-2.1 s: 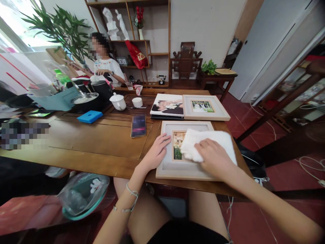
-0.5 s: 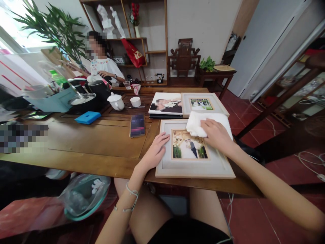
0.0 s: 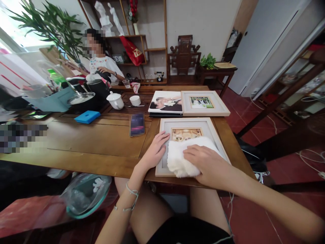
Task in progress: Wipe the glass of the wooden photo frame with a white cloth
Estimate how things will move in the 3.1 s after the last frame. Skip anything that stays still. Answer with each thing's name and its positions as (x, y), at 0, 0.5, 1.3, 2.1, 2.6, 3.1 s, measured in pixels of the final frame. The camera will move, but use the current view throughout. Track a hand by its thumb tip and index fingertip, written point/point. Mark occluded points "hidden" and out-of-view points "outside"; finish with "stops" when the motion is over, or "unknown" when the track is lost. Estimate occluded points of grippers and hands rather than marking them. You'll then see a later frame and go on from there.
white cloth: (192, 156) (189, 155) (182, 136) (209, 148) (226, 159) (228, 160)
wooden frame with golden wedding photo: (190, 144) (190, 144) (190, 144) (190, 145) (164, 140) (155, 129)
left hand: (166, 145)/(173, 137) (165, 144)/(173, 138) (160, 140)/(157, 128) (168, 144)/(160, 135) (137, 140)/(130, 132) (109, 141)/(116, 135)
right hand: (197, 169)/(185, 161) (191, 173)/(178, 165) (185, 149)/(168, 139) (220, 164)/(197, 152) (229, 176)/(216, 159) (290, 163)/(228, 143)

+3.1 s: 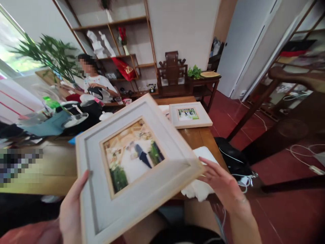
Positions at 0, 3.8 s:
wooden frame with golden wedding photo: (133, 156) (188, 115)
wooden frame with green garden wedding photo: (188, 114) (148, 175)
left hand: (95, 170)/(103, 161) (119, 210)/(115, 197)
right hand: (234, 177)/(199, 158) (201, 116)/(202, 116)

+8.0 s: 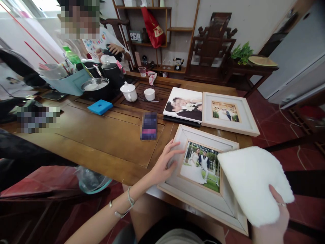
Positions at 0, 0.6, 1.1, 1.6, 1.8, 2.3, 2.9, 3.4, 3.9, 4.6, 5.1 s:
white cloth: (255, 182) (275, 181) (237, 159) (237, 160) (237, 156) (218, 173) (214, 192) (222, 174) (235, 152) (229, 155) (217, 200)
right hand: (266, 184)/(262, 177) (280, 186)/(283, 177) (231, 171)/(226, 156) (231, 171)/(226, 156) (233, 167)/(226, 152) (223, 188)/(206, 172) (231, 211)/(208, 189) (225, 193)/(210, 173) (234, 168)/(225, 151) (228, 170)/(219, 152) (229, 221)/(205, 196)

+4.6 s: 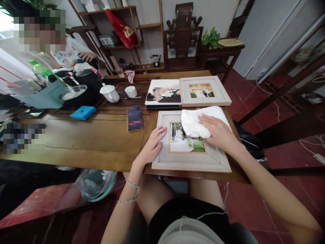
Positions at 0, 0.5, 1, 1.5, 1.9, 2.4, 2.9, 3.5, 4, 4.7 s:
white cloth: (205, 122) (198, 158) (193, 142) (213, 154) (209, 116) (210, 151) (169, 116) (201, 118) (191, 150) (187, 157)
right hand: (206, 135)/(197, 123) (210, 171)/(188, 158) (190, 155)/(184, 142) (223, 169)/(200, 155) (207, 128)/(201, 116) (219, 165)/(199, 149) (178, 124)/(164, 119) (199, 130)/(188, 119) (192, 162)/(180, 148) (188, 171)/(176, 155)

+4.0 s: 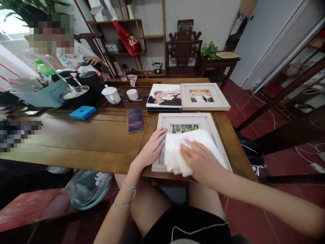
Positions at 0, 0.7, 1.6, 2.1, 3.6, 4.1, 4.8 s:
white cloth: (192, 152) (187, 159) (192, 161) (208, 124) (204, 126) (199, 167) (204, 135)
right hand: (193, 164)/(181, 150) (188, 174)/(177, 157) (191, 171)/(178, 159) (208, 138)/(200, 126) (206, 138)/(195, 123) (210, 182)/(196, 169) (205, 148)/(195, 137)

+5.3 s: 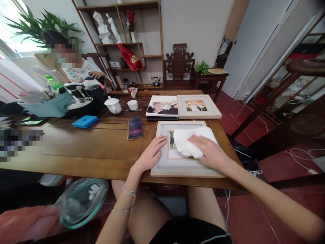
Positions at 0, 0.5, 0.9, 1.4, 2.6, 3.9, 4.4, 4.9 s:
white cloth: (195, 142) (192, 148) (197, 141) (179, 166) (198, 164) (196, 124) (187, 172) (186, 150)
right hand: (200, 153)/(188, 140) (195, 162)/(183, 148) (196, 156)/(188, 141) (178, 185)/(168, 167) (209, 178)/(191, 162) (196, 135)/(188, 124) (198, 188)/(179, 173) (184, 162)/(179, 154)

